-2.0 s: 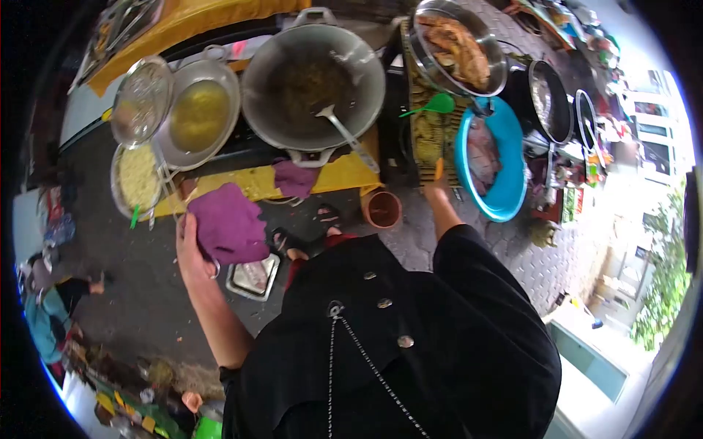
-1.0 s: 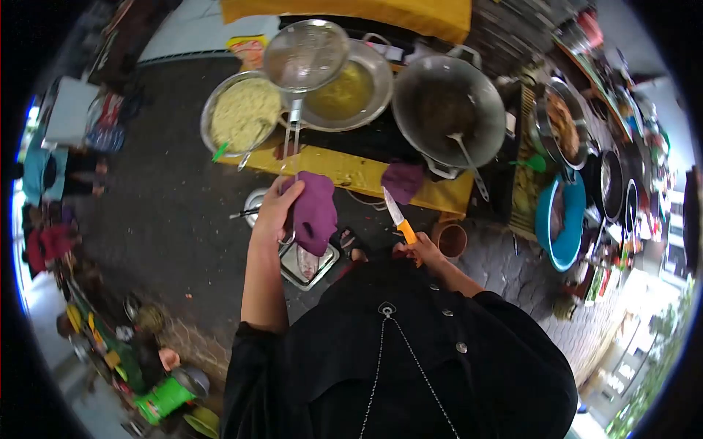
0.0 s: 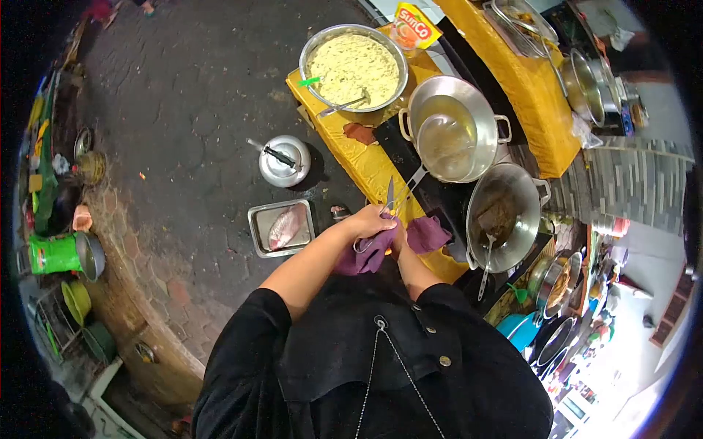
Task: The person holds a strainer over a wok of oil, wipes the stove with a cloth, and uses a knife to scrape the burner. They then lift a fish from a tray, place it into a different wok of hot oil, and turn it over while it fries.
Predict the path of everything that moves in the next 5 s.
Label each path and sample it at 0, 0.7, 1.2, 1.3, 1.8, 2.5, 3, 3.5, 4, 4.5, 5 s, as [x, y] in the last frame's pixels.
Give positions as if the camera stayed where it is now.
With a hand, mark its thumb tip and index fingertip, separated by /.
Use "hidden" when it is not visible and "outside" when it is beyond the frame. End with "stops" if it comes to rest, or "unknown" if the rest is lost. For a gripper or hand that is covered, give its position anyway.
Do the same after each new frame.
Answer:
long-handled wire mesh strainer: [445, 147] [444, 135] [439, 141] [438, 142] [435, 140] [425, 136] [416, 135] [412, 140] [390, 148] [365, 161] [370, 162]
purple cloth: [365, 252] [355, 238] [352, 245] [352, 246] [349, 243] [343, 207] [343, 208] [346, 213] [344, 214] [346, 225] [353, 226]
orange-handled knife: [390, 202] [396, 186] [387, 188] [387, 188] [386, 187] [393, 186] [404, 176] [410, 177] [416, 177] [409, 194] [408, 194]
left hand: [396, 225]/[391, 221] [382, 219]/[383, 206] [378, 229]/[379, 221] [377, 230]/[376, 221] [373, 230]/[379, 218] [368, 222]/[369, 214] [364, 221]/[365, 214] [366, 225]/[368, 219] [364, 225]/[366, 221] [359, 223]/[364, 225] [368, 224]/[371, 218]
right hand: [388, 218]/[386, 222] [381, 193]/[382, 197] [374, 190]/[379, 191] [373, 190]/[378, 191] [376, 186]/[371, 191] [370, 200]/[379, 199] [390, 191]/[396, 189] [408, 184]/[413, 186] [415, 190]/[417, 186] [401, 206]/[404, 199] [393, 184]/[398, 185]

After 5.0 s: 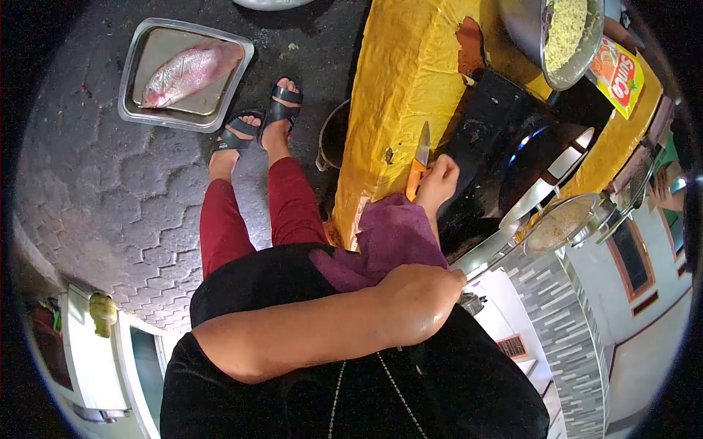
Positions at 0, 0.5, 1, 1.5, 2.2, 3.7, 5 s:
long-handled wire mesh strainer: [561, 224] [558, 223] [557, 222] [574, 207] [598, 278] [560, 352] [557, 373]
purple cloth: [387, 241] [386, 240] [385, 239] [388, 241] [465, 347] [467, 380] [457, 390]
left hand: [450, 298]/[453, 281] [450, 294]/[449, 281] [449, 290]/[452, 279] [458, 296]/[454, 283] [496, 337]/[492, 319] [500, 377]/[498, 371] [486, 392]/[486, 383]
right hand: [442, 158]/[442, 160] [475, 134]/[461, 139] [473, 136]/[467, 146] [470, 136]/[463, 146] [377, 313]/[376, 302] [314, 340]/[311, 337] [324, 337]/[320, 333]

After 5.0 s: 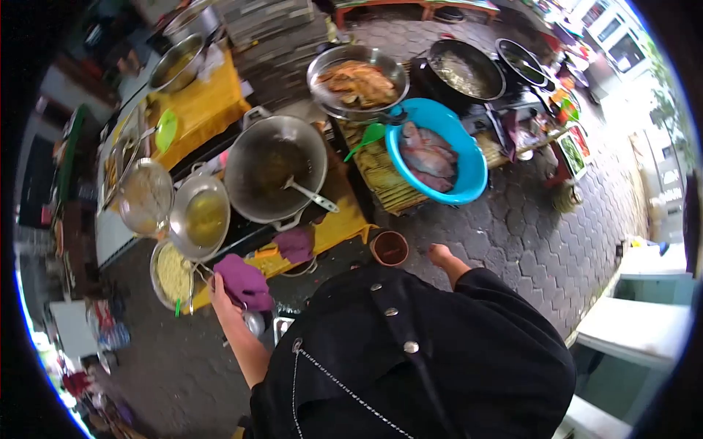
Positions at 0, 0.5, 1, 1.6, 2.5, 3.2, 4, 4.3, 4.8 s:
long-handled wire mesh strainer: [147, 200] [155, 196] [183, 211] [170, 217] [224, 170] [223, 169] [233, 180] [242, 184] [238, 211]
purple cloth: [244, 283] [245, 279] [256, 276] [250, 286] [339, 254] [336, 251] [356, 263] [360, 272] [358, 285]
left hand: [217, 274]/[220, 271] [212, 271]/[215, 266] [223, 269]/[229, 262] [213, 272]/[219, 266] [302, 253]/[299, 246] [298, 252]/[296, 243] [315, 258]/[314, 254] [320, 266]/[321, 261] [319, 282]/[317, 277]
right hand: [428, 253]/[430, 254] [439, 254]/[439, 255] [451, 281]/[451, 281] [491, 234]/[488, 234] [480, 130]/[482, 130] [487, 129]/[486, 126] [488, 129]/[481, 130] [500, 104]/[499, 113] [515, 68]/[518, 77]

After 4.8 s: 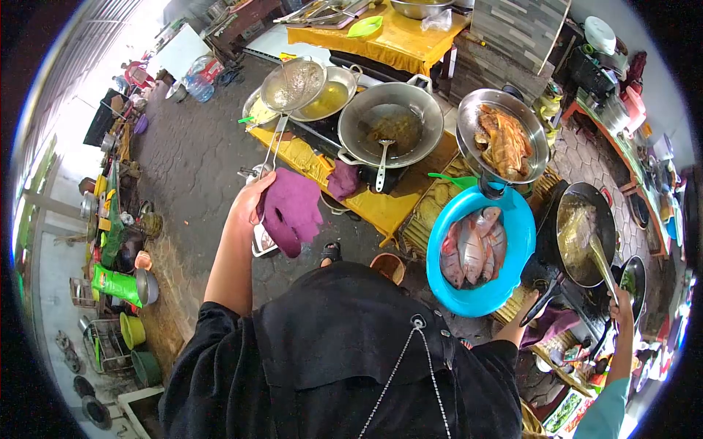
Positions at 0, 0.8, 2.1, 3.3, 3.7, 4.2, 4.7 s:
long-handled wire mesh strainer: [293, 87] [280, 58] [280, 71] [286, 61] [287, 52] [312, 49] [323, 60]
purple cloth: [291, 210] [275, 175] [260, 149] [260, 148] [265, 144] [299, 151] [312, 169]
slotted metal spatula: [383, 165] [383, 165] [378, 160] [377, 161] [395, 143] [557, 280] [595, 284]
left hand: [276, 172]/[283, 172] [258, 141]/[266, 141] [256, 131]/[260, 134] [253, 123]/[262, 125] [256, 116]/[266, 119] [283, 115]/[298, 120] [295, 131]/[310, 136]
right hand: [619, 284]/[613, 295] [507, 317]/[508, 319] [367, 182]/[390, 179] [372, 185]/[375, 186] [391, 194]/[383, 196] [534, 313]/[527, 309] [580, 307]/[574, 310]

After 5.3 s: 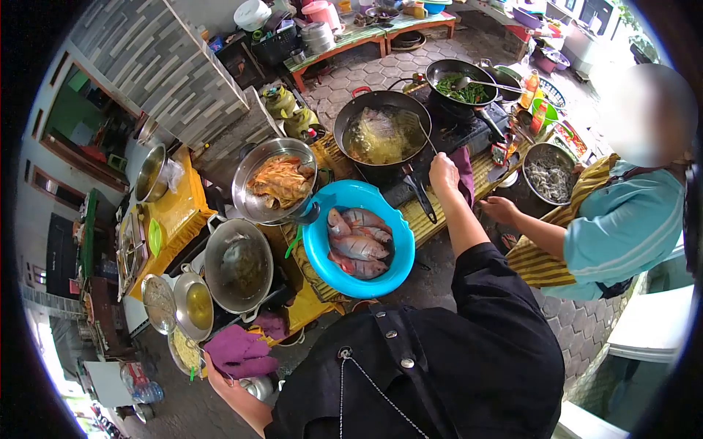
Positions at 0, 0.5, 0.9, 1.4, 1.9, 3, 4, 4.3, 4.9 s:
long-handled wire mesh strainer: [159, 305] [160, 313] [163, 317] [166, 322] [165, 317] [167, 318] [169, 316] [168, 311] [174, 302]
purple cloth: [241, 352] [242, 356] [246, 359] [249, 363] [248, 359] [250, 358] [254, 359] stops
slotted metal spatula: [425, 134] [397, 129] [363, 150] [374, 150] [370, 143] [368, 151] [404, 150] [414, 141] [422, 151]
left hand: [206, 354]/[214, 345] [208, 359]/[217, 349] [213, 362]/[221, 352] [216, 365]/[224, 356] [216, 362]/[223, 352] [217, 360]/[225, 352] [221, 360]/[227, 350] [219, 359]/[226, 350] [230, 365]/[226, 353]
right hand: [436, 157]/[440, 162] [404, 160]/[406, 160] [386, 169]/[390, 164] [400, 162]/[402, 160] [387, 151]/[394, 160] [397, 163]/[399, 157] [417, 162]/[413, 165] [428, 158]/[426, 162] [427, 194]/[430, 189]

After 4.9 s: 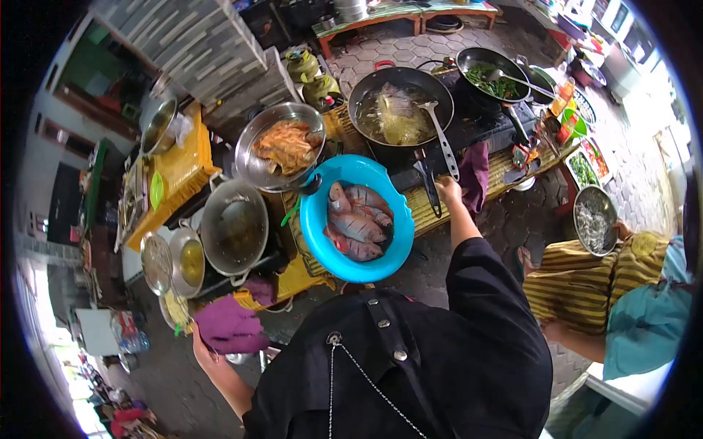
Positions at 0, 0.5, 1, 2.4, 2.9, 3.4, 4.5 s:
long-handled wire mesh strainer: [157, 264] [151, 261] [157, 244] [181, 302] [199, 290] [199, 277] [202, 257]
purple cloth: [231, 326] [222, 325] [227, 314] [275, 372] [304, 365] [310, 346] [311, 334]
slotted metal spatula: [440, 137] [440, 137] [440, 137] [446, 106] [432, 92] [420, 93] [452, 119]
left hand: [204, 334]/[202, 320] [184, 320]/[194, 310] [190, 308]/[199, 299] [247, 367]/[250, 367] [276, 364]/[278, 364] [280, 348]/[286, 348] [280, 333]/[283, 333]
right hand: [437, 183]/[442, 178] [429, 180]/[434, 176] [469, 180]/[467, 180] [462, 146]/[462, 141] [448, 117]/[446, 115] [439, 115]/[438, 109] [485, 138]/[474, 116]

